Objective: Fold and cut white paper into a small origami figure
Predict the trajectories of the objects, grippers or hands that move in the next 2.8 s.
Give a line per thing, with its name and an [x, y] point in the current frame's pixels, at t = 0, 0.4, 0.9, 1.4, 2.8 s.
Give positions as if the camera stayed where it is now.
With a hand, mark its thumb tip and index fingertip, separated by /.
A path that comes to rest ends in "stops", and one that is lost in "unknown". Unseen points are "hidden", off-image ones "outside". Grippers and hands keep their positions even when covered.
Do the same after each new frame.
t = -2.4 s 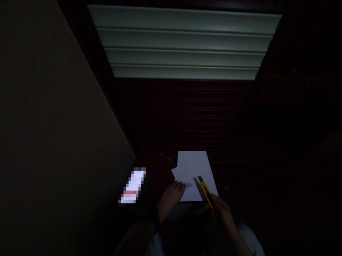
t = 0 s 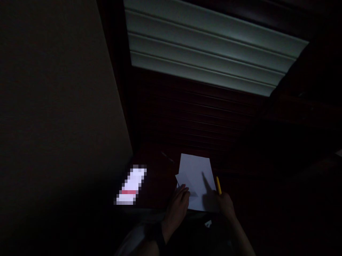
yellow utility knife: [219, 186] [217, 185] [219, 189] [221, 190] [188, 153]
flat white paper sheet: [197, 181] [197, 181] [198, 182] [199, 183] [167, 149]
left hand: [187, 200]/[192, 195] [187, 200]/[192, 193] [185, 199]/[190, 191] [184, 197]/[188, 189] [174, 197]/[178, 189]
right hand: [214, 192]/[214, 197] [212, 190]/[213, 198] [215, 197]/[215, 202] [213, 198]/[213, 199] [179, 158]/[181, 153]

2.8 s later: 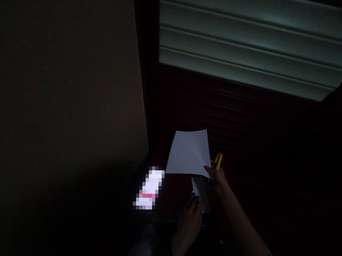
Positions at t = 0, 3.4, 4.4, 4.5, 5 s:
yellow utility knife: [217, 162] [187, 160] [205, 160] [207, 159] [228, 193]
flat white paper sheet: [189, 153] [169, 167] [172, 167] stops
folded triangular white paper: [199, 193] [201, 209] [201, 209] [201, 209] [206, 203]
smartphone with lit screen: [150, 188] [143, 187] [156, 175] [156, 175] [154, 178]
left hand: [199, 212]/[205, 204] [146, 195]/[136, 178] [160, 182]/[152, 170] [161, 181]/[153, 169] [211, 220]/[213, 200]
right hand: [206, 167]/[207, 160] [184, 164]/[184, 164] [207, 167]/[208, 166] [209, 166]/[210, 165] [228, 199]/[228, 192]

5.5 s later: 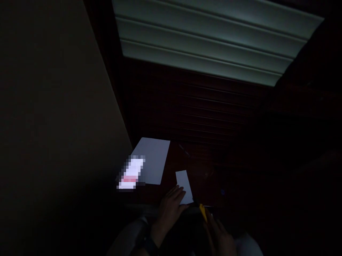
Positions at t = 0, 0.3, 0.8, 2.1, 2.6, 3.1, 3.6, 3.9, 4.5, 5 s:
yellow utility knife: [204, 213] [197, 218] [195, 216] [204, 222] [209, 217] [204, 216] [195, 213] [192, 220] [190, 218] [189, 216]
folded triangular white paper: [183, 188] [181, 188] [182, 188] [175, 188] [176, 188] [175, 186] [177, 187] [179, 190] [177, 190] [176, 191]
left hand: [187, 206]/[188, 193] [183, 202]/[186, 198] [179, 205]/[187, 197] [173, 207]/[180, 185] [176, 206]/[181, 188] [175, 197]/[182, 193] [175, 200]/[182, 196] [171, 206]/[182, 200] [187, 185]/[185, 173] [188, 186]/[186, 174]
right hand: [209, 228]/[205, 210] [208, 241]/[201, 215] [206, 235]/[199, 214] [211, 234]/[207, 227] [210, 222]/[205, 219] [207, 226]/[205, 221] [202, 224]/[202, 215] [195, 230]/[196, 224] [191, 228]/[193, 221] [190, 225]/[191, 216]

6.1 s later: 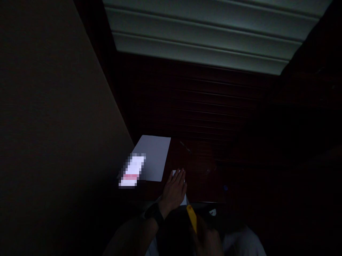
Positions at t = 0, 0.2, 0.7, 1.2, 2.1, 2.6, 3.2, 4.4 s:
yellow utility knife: [192, 217] [191, 216] [190, 215] [189, 214] [189, 215] [188, 212] [190, 213] [187, 206]
folded triangular white paper: [178, 192] [179, 194] [180, 195] [180, 196] [178, 199] stops
left hand: [187, 184]/[189, 172] [186, 184]/[189, 173] [185, 185]/[188, 173] [184, 185]/[188, 173] [182, 186]/[185, 175] [182, 187]/[185, 175] [182, 188]/[185, 176] [180, 188]/[184, 177]
right hand: [194, 225]/[196, 212] [192, 225]/[195, 212] [192, 225]/[193, 212] [191, 223]/[191, 212] [191, 225]/[192, 212] [188, 221]/[190, 210] [189, 220]/[191, 210] [187, 215]/[187, 207]

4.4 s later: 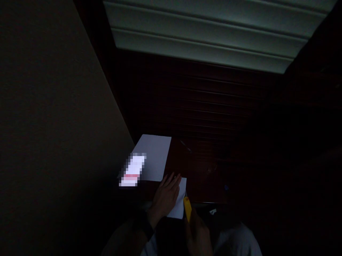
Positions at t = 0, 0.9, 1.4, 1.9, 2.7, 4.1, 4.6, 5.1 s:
yellow utility knife: [188, 207] [188, 206] [188, 208] [210, 206] [220, 202] [214, 202] [213, 203] [208, 208]
folded triangular white paper: [178, 201] [178, 202] [178, 202] [178, 201] [173, 197] [183, 185] stops
left hand: [180, 189]/[184, 177] [179, 189]/[184, 177] [179, 190]/[184, 178] [182, 191]/[180, 179] [173, 216]/[173, 215] [183, 190]/[183, 179] [180, 195]/[184, 180] [181, 192]/[185, 184]
right hand: [187, 217]/[188, 208] [186, 218]/[187, 207] [186, 221]/[189, 208] [215, 219]/[207, 213] [217, 202]/[216, 203] [215, 211]/[213, 206] [214, 212]/[212, 207] [213, 219]/[211, 206]

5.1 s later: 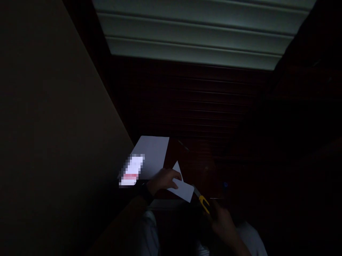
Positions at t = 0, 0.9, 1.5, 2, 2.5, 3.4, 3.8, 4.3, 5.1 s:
yellow utility knife: [204, 203] [198, 206] [196, 208] [195, 210] [197, 212] [205, 170] [198, 162] [202, 168] hidden
folded triangular white paper: [179, 184] [180, 186] [180, 186] [180, 187] [180, 186] [181, 185] [175, 178] [175, 174] [176, 172]
small white paper strip: hidden hidden hidden hidden hidden hidden [184, 182] [183, 176] [193, 151]
left hand: [177, 189]/[181, 181] [188, 182]/[191, 173] unknown
right hand: [208, 213]/[206, 201] [205, 214]/[201, 202] [202, 217]/[199, 205] [200, 219]/[197, 207] [202, 221]/[198, 210] [207, 175]/[210, 176] [201, 168]/[205, 170] [186, 176]/[186, 168] [206, 153]/[205, 155]

